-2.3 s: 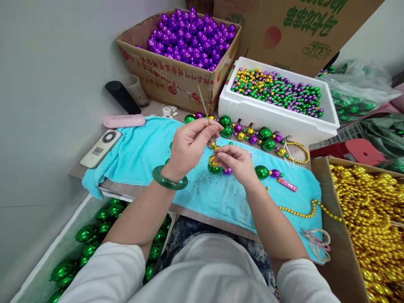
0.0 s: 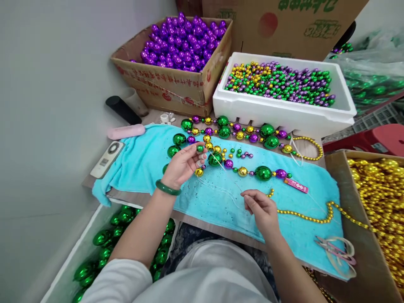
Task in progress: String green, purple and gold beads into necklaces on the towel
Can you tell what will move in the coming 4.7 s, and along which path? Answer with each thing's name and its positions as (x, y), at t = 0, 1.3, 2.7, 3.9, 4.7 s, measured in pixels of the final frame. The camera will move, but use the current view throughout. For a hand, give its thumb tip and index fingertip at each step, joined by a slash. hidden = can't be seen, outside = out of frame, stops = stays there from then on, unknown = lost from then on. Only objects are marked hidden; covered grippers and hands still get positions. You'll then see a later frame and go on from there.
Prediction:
long beading needle: (221, 167) (222, 164) (221, 174) (232, 164) (225, 164)
small green bead: (200, 149) (236, 183) (231, 185) (247, 183) (238, 184)
medium purple bead: hidden (197, 146) (205, 159) (241, 172) (232, 174)
small gold bead: hidden hidden hidden (220, 142) (228, 165)
left hand: (198, 146)/(203, 144) (197, 153)/(197, 151) (212, 159)/(207, 141) (218, 140)/(221, 139) (211, 167)/(207, 151)
right hand: (246, 195)/(242, 197) (238, 188)/(237, 191) (234, 189)/(233, 192) (252, 188)/(249, 190) (240, 189)/(239, 192)

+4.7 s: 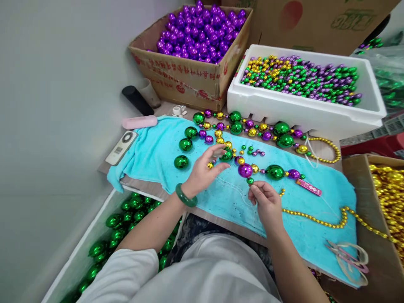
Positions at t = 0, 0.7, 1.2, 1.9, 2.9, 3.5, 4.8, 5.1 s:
long beading needle: (237, 160) (213, 173) (216, 172) (223, 168) (226, 168) (243, 150) outside (375, 201)
small green bead: (250, 181) (233, 190) (236, 190) (240, 187) (238, 193) hidden hidden hidden
medium purple bead: (245, 170) (223, 181) (227, 181) (232, 178) (234, 186) hidden (203, 164) (204, 170)
small gold bead: (241, 161) (216, 175) (220, 174) (226, 170) hidden hidden hidden hidden
large green bead: (181, 162) (191, 155) (196, 154) (215, 158) (227, 172) (239, 189) hidden hidden
left hand: (224, 162)/(221, 146) (204, 161)/(193, 145) (209, 159)/(197, 144) (214, 171)/(205, 151) (224, 160)/(224, 161) (244, 128)/(245, 127) (220, 184)/(230, 178) (242, 169)/(246, 165)
right hand: (252, 186)/(251, 189) (237, 193)/(237, 198) (241, 194)/(240, 198) (242, 190)/(242, 194) (236, 193)/(236, 187) (245, 177)/(243, 179) outside (349, 191)/(347, 185)

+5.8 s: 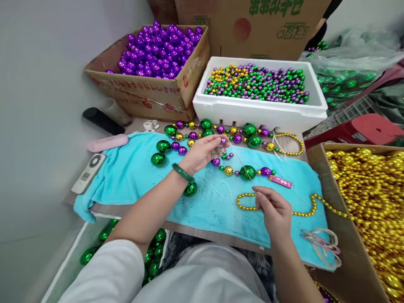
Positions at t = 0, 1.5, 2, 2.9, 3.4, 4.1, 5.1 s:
long beading needle: (243, 166) (241, 155) (234, 160) (213, 172) (213, 174) (218, 173) (228, 169)
small purple bead: (223, 141) (250, 179) (245, 179) (229, 186) (227, 187) (232, 185) (240, 181)
medium gold bead: hidden (192, 151) (193, 148) (186, 156) (196, 161) (201, 160) (235, 173)
left hand: (222, 138)/(228, 139) (176, 147)/(181, 146) (194, 153)/(197, 145) (190, 164)/(191, 152) (195, 167)/(193, 155) (201, 167)/(199, 155) (219, 150)/(218, 150)
right hand: (257, 193)/(252, 189) (250, 185)/(250, 185) (245, 185)/(245, 186) (233, 190)/(232, 193) (229, 190)/(230, 192) (234, 187)/(234, 190) (241, 184)/(241, 185)

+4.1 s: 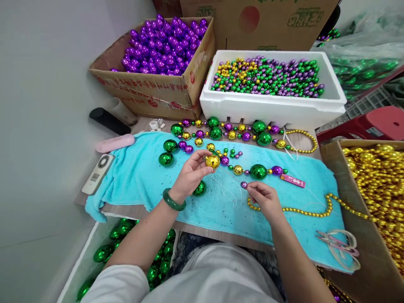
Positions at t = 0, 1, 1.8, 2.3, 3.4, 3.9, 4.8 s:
long beading needle: (229, 173) (239, 169) (245, 166) (245, 165) (227, 171) (218, 174) (219, 162)
small purple bead: (244, 185) (252, 181) (258, 180) (260, 183) (242, 187) (231, 186) (235, 184)
medium gold bead: (213, 161) (246, 173) (252, 171) (253, 174) (235, 179) (224, 179) (231, 175)
small green bead: hidden hidden (231, 154) (229, 143) (218, 163) (216, 170) (222, 167)
left hand: (214, 168)/(210, 155) (227, 148)/(226, 149) (233, 159)/(228, 159) (229, 142)/(233, 139) (217, 159)/(214, 156) (216, 166)/(215, 166) (193, 154)/(194, 148)
right hand: (246, 188)/(246, 190) (254, 184)/(253, 185) (260, 184)/(258, 186) (262, 187)/(260, 189) (243, 189)/(245, 192) (234, 189)/(236, 192) (238, 186)/(241, 189)

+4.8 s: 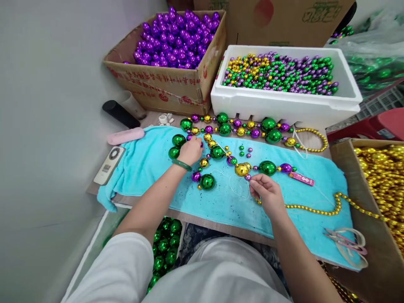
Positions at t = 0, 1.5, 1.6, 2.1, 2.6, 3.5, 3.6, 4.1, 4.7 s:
long beading needle: (230, 157) (228, 166) (229, 167) (230, 168) (235, 155) (350, 97) (379, 105) (244, 163) (241, 166)
small purple bead: (247, 178) (248, 182) (248, 182) (246, 182) (242, 186) (235, 192) stops
medium gold bead: (242, 169) (238, 175) (238, 175) (237, 174) (235, 184) (244, 193) stops
small green bead: (234, 162) (229, 168) (229, 168) (228, 168) (236, 176) (251, 192) stops
medium purple bead: (200, 145) (208, 153) (214, 156) (223, 161) (240, 177) (268, 197) stops
small gold bead: hidden hidden hidden hidden hidden hidden hidden (225, 134) (217, 138)
left hand: (202, 149)/(202, 143) (214, 159)/(211, 147) (218, 164)/(214, 146) (224, 166)/(220, 154) (238, 155)/(244, 156) (227, 139)/(229, 139) (228, 148)/(230, 147) (224, 132)/(228, 130) (216, 137)/(220, 133)
right hand: (249, 180)/(252, 184) (253, 185)/(253, 190) (253, 185)/(253, 189) (250, 185)/(251, 187) (246, 182)/(245, 179) (298, 188)/(293, 184) (310, 189)/(306, 187) (263, 187)/(259, 186) (257, 188)/(253, 188)

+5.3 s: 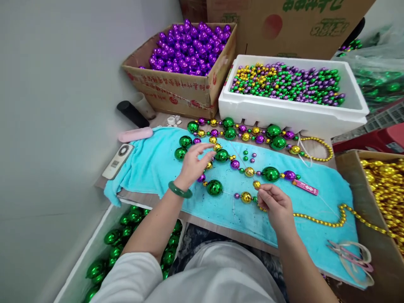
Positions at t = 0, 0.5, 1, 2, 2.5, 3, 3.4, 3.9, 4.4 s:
long beading needle: (242, 167) (242, 169) (226, 174) (238, 165) (283, 150) (266, 165) (255, 167) (255, 171) (277, 138)
partly strung bead necklace: (235, 164) (235, 164) (235, 164) (235, 164) (235, 164) (235, 164) (235, 164) (235, 164) (242, 168)
small gold bead: (256, 184) (254, 185) (242, 191) (249, 185) (284, 186) (272, 189) (265, 188) (258, 188) hidden
large green bead: (181, 154) (179, 156) (204, 150) (241, 169) (281, 170) (266, 175) (255, 175) (252, 176) (255, 183)
small purple bead: hidden hidden hidden hidden hidden (248, 140) (238, 142) (251, 162) hidden
left hand: (214, 152)/(214, 146) (186, 156)/(180, 152) (201, 148)/(200, 146) (247, 184)/(223, 140) (254, 160)/(252, 160) (250, 138)/(252, 137) (238, 141)/(241, 137) (254, 156)/(252, 158) (299, 137)/(292, 140)
right hand: (259, 189)/(257, 190) (258, 191)/(257, 192) (248, 197)/(246, 199) (254, 188)/(253, 192) (289, 188)/(289, 192) (284, 193)/(282, 195) (274, 192)/(273, 196) (263, 190)/(262, 184) (271, 179)/(267, 178)

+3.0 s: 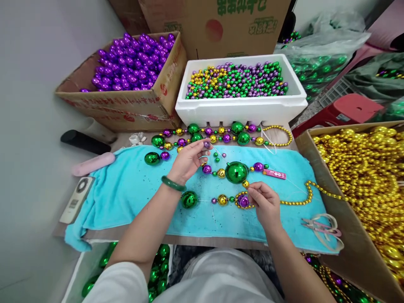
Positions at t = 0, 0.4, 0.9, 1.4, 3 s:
long beading needle: (230, 165) (219, 170) (216, 175) (215, 142) hidden
small green bead: (232, 199) (232, 199) hidden hidden (184, 195)
small gold bead: (246, 184) (238, 185) (232, 187) hidden (204, 194)
large green bead: (237, 173) (227, 175) (222, 177) (225, 185) (217, 193)
small purple bead: (206, 145) (194, 150) (208, 168) hidden (232, 191)
left hand: (206, 143)/(210, 140) (193, 149)/(196, 144) (208, 162)/(208, 164) (219, 142)/(220, 144) (180, 197)/(181, 194)
right hand: (249, 188)/(249, 191) (240, 191)/(240, 194) (227, 193)/(229, 185) (226, 182)/(225, 181) unknown

